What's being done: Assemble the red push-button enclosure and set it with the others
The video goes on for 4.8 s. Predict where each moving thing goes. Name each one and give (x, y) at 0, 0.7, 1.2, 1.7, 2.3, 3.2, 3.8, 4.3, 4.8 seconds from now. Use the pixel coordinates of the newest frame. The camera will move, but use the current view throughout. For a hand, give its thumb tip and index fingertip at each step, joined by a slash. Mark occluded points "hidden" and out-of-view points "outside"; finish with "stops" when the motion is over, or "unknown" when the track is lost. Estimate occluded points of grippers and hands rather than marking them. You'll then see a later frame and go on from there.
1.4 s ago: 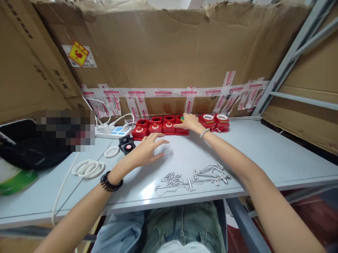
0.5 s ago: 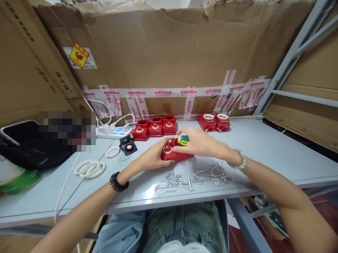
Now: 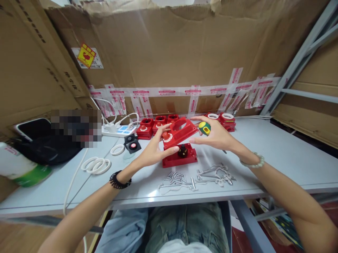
red enclosure cover: (180, 133) (201, 124) (197, 127) (198, 132) (196, 135) (196, 136) (196, 138) (196, 140) (197, 146)
green and yellow screwdriver: (204, 129) (216, 126) (212, 129) (212, 134) (209, 137) (211, 138) stops
white plastic ring: (118, 150) (117, 145) (117, 143) (186, 133) (183, 135) (184, 135) (183, 138) (184, 136) (185, 140)
left hand: (179, 149)/(174, 126) (137, 141)/(136, 131) (125, 143)/(121, 138) (187, 141)/(187, 122) (186, 146)/(185, 125) (185, 148)/(184, 120) (185, 151)/(188, 127) (183, 149)/(187, 122) (181, 148)/(191, 129)
right hand: (189, 140)/(189, 120) (197, 133)/(197, 121) (195, 142)/(195, 119) (193, 152)/(192, 121) (192, 156)/(191, 125) (192, 158)/(190, 128) (192, 159)/(188, 127) (193, 157)/(189, 129) (195, 152)/(188, 136)

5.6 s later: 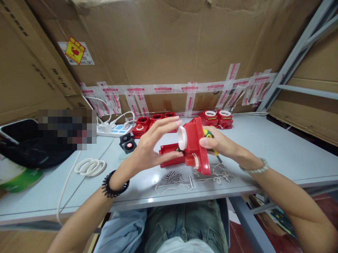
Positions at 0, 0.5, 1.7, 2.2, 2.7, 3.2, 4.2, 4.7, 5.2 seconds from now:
red enclosure cover: (195, 144) (201, 144) (180, 143) (190, 139) (190, 139) (191, 141) (194, 141) (193, 139) (191, 139)
green and yellow screwdriver: (209, 136) (208, 131) (198, 151) (204, 142) (205, 143) stops
white plastic ring: (182, 138) (184, 142) (170, 144) (178, 137) stops
left hand: (181, 155)/(183, 125) (180, 149)/(190, 140) (172, 127)/(176, 144) (177, 148)/(182, 128) (175, 141)/(173, 131) (180, 147)/(176, 132) (176, 150)/(184, 136) (178, 154)/(185, 134) (178, 152)/(177, 128)
right hand: (196, 145)/(197, 145) (197, 136)/(197, 150) (194, 142)/(178, 146) (187, 150)/(190, 122) (186, 152)/(192, 124) (185, 155)/(191, 125) (186, 159)/(190, 124) (185, 161)/(189, 126) (184, 160)/(188, 126)

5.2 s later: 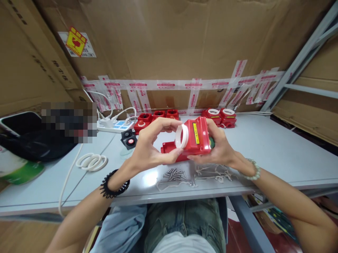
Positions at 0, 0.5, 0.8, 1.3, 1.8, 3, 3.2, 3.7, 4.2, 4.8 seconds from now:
white plastic ring: (182, 136) (171, 131) (181, 136) stops
left hand: (181, 150)/(182, 125) (172, 129)/(174, 128) (184, 145)/(180, 127) (184, 145)/(179, 130) (184, 144)/(180, 131) (184, 152)/(184, 120) (184, 155)/(191, 130) (181, 145)/(181, 120) (181, 141)/(182, 126) (182, 144)/(183, 125)
right hand: (187, 158)/(193, 123) (194, 140)/(199, 128) (187, 154)/(199, 123) (187, 154)/(198, 125) (187, 153)/(198, 125) (189, 157)/(195, 121) (188, 158)/(194, 122) stops

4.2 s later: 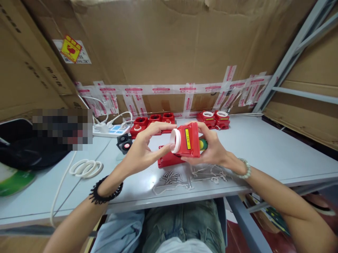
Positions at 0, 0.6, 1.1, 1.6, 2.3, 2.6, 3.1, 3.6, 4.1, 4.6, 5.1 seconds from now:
red enclosure cover: (187, 141) (188, 140) (189, 138) (187, 141) (195, 148) (189, 145) (201, 160) (190, 142) (189, 138) (179, 143) (186, 125)
green and yellow screwdriver: (203, 144) (203, 144) (204, 141) (201, 145) (210, 146) (204, 145) (205, 146) (206, 147) (205, 141) (204, 136) (211, 125)
white plastic ring: (175, 141) (176, 141) (177, 138) (175, 141) (180, 148) (176, 145) (188, 159) (178, 140) (181, 133) (182, 138) (191, 120)
left hand: (175, 144)/(176, 129) (176, 147)/(177, 128) (178, 153)/(181, 125) (176, 149)/(176, 128) (178, 158)/(186, 141) (181, 162)/(178, 135) (182, 168)/(191, 159) (180, 151)/(180, 126) (185, 161)/(179, 123) (178, 154)/(181, 130) (130, 144)/(127, 142)
right hand: (182, 161)/(186, 127) (183, 161)/(186, 127) (182, 159)/(187, 126) (182, 160)/(186, 127) (193, 166)/(183, 135) (185, 171)/(182, 133) (205, 167)/(195, 156) (187, 161)/(182, 128) (184, 159)/(184, 125) (188, 152)/(183, 128) (191, 131)/(195, 113)

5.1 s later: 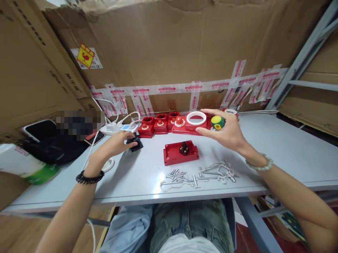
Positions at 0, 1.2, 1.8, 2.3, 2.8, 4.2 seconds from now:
red enclosure cover: (191, 124) (197, 119) (196, 121) (195, 122) (195, 121) (192, 123)
green and yellow screwdriver: (217, 123) (224, 118) (223, 119) (220, 121) (221, 120) (218, 122)
white plastic ring: (196, 118) (202, 113) (202, 114) (200, 116) (200, 115) (198, 116)
black switch block with pink button: (136, 144) (184, 145) stops
clear glass disc: hidden hidden hidden hidden (146, 148) (185, 143)
left hand: (138, 142)/(135, 140) (187, 144)/(187, 144) (172, 135)/(172, 136) (136, 158)/(130, 151) (153, 154)/(151, 146) (178, 139)/(169, 141)
right hand: (197, 130)/(200, 111) (201, 125)/(206, 108) (200, 125)/(205, 109) (199, 126)/(203, 111) (200, 126)/(204, 110) (198, 128)/(201, 112)

